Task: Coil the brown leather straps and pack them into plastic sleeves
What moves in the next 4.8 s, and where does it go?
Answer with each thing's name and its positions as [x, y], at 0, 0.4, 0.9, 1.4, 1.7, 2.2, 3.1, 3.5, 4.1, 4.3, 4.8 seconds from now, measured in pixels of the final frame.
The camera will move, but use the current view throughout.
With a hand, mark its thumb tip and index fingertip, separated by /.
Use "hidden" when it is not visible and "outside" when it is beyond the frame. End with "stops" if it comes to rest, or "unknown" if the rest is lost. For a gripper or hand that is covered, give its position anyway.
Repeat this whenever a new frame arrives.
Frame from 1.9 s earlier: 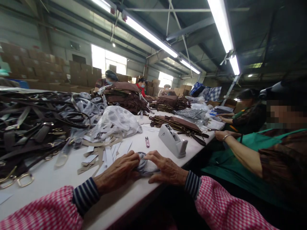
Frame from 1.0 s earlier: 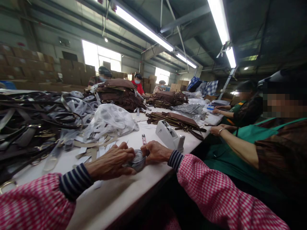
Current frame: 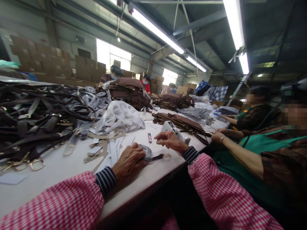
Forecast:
brown strap coil in clear plastic sleeve: [144, 154] [147, 157] [148, 156] [140, 146] [131, 140] [137, 144] [139, 146] [143, 151] [142, 151] [142, 153] [139, 150]
tan and white paper strip: hidden [127, 145] [126, 144] [151, 124] [149, 158] [148, 155] [149, 155] [147, 155] [145, 154] stops
left hand: [148, 162]/[142, 164] [149, 165]/[147, 167] [149, 164]/[147, 167] [145, 149]/[139, 154] [136, 133]/[135, 137] [141, 139]/[139, 142] [145, 140]/[141, 147] [145, 155]/[144, 159] [144, 155]/[144, 159] [141, 156]/[143, 152] [143, 155]/[140, 149]
right hand: [156, 144]/[153, 141] [136, 142]/[132, 141] [131, 142]/[130, 144] [151, 123]/[152, 126] [144, 152]/[145, 154] [141, 149]/[141, 151] [154, 157]/[146, 155] [147, 158]/[145, 160] [146, 157]/[145, 157] [145, 156]/[146, 156] [143, 156]/[142, 152]

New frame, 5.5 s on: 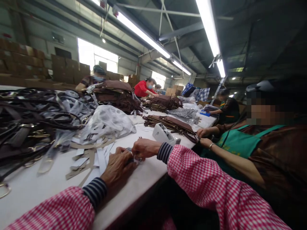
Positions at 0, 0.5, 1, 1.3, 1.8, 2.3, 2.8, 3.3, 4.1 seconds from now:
brown strap coil in clear plastic sleeve: [131, 157] [131, 156] [129, 154] [130, 157] [135, 152] [134, 151] [130, 148] [128, 147] [131, 150]
tan and white paper strip: [136, 160] [133, 155] [133, 152] [133, 156] [138, 155] [136, 152] [133, 148] [131, 145] [133, 148]
piece of clear tape: hidden hidden hidden hidden hidden [176, 138] [181, 148] [148, 152] [134, 144]
left hand: [136, 162]/[133, 164] [135, 162]/[133, 164] [134, 152]/[129, 157] [137, 150]/[133, 157] [138, 158]/[134, 160] [137, 155]/[133, 157] [132, 150]/[129, 153] [130, 147]/[128, 150] [132, 143]/[129, 151]
right hand: [139, 158]/[138, 161] [137, 161]/[137, 161] [140, 154]/[133, 147] [138, 156]/[134, 144] [179, 135]/[179, 138] [177, 137]/[177, 137] [180, 144]/[182, 147] [148, 150]/[151, 154] [135, 142]/[140, 149]

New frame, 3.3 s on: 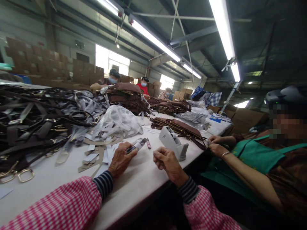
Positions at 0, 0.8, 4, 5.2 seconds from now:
piece of clear tape: [154, 155] [141, 145] hidden hidden
left hand: [137, 148]/[135, 151] [139, 143]/[136, 151] [87, 131]/[85, 132] unknown
right hand: [155, 152]/[157, 157] [142, 142]/[146, 150] unknown

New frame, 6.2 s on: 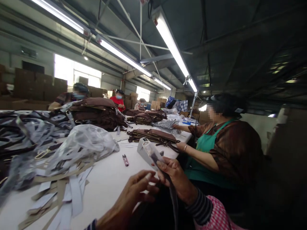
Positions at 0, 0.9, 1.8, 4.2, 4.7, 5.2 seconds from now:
brown strap in clear plastic sleeve: [168, 180] [156, 187] [157, 177] [143, 152] [138, 159] [153, 190]
left hand: [154, 173]/[156, 177] [145, 190]/[141, 197] [143, 179]/[135, 187] unknown
right hand: [157, 161]/[153, 166] [155, 190]/[161, 196] [154, 177]/[165, 182] [206, 172]/[205, 174] [200, 183]/[201, 182] [163, 171]/[150, 169]

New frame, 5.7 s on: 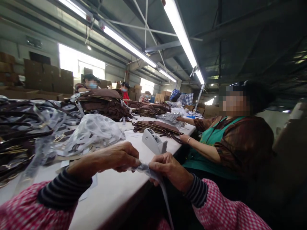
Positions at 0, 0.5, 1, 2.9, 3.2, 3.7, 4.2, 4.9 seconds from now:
brown strap in clear plastic sleeve: [154, 175] [161, 160] [163, 163] [156, 167] [156, 158] [161, 175] [149, 147] [141, 135]
left hand: [145, 166]/[131, 170] [142, 158]/[137, 167] [152, 168]/[153, 179] [164, 156]/[166, 164] [159, 161]/[159, 165] [166, 168]/[165, 185] [155, 150]/[154, 153] [142, 126]/[151, 131]
right hand: [149, 164]/[150, 173] [157, 154]/[160, 162] [169, 172]/[160, 155] [158, 173]/[149, 179] [164, 180]/[152, 190] [167, 157]/[166, 168] [159, 180]/[148, 191] [150, 159]/[144, 164]

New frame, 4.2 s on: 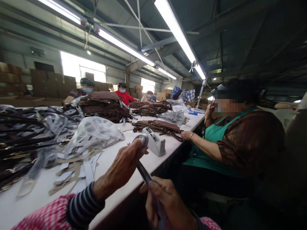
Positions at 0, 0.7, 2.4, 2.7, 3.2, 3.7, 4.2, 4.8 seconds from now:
brown strap in clear plastic sleeve: [141, 147] [132, 136] [135, 174] [134, 175] [128, 167] [126, 164] stops
left hand: [147, 149]/[146, 153] [132, 126]/[140, 130] [129, 182]/[127, 180] unknown
right hand: [151, 179]/[142, 191] [142, 159]/[138, 164] [140, 164]/[134, 164] [139, 165]/[136, 167] [133, 171]/[132, 167] [132, 169]/[128, 166] [133, 171]/[127, 164] [136, 164]/[128, 164]

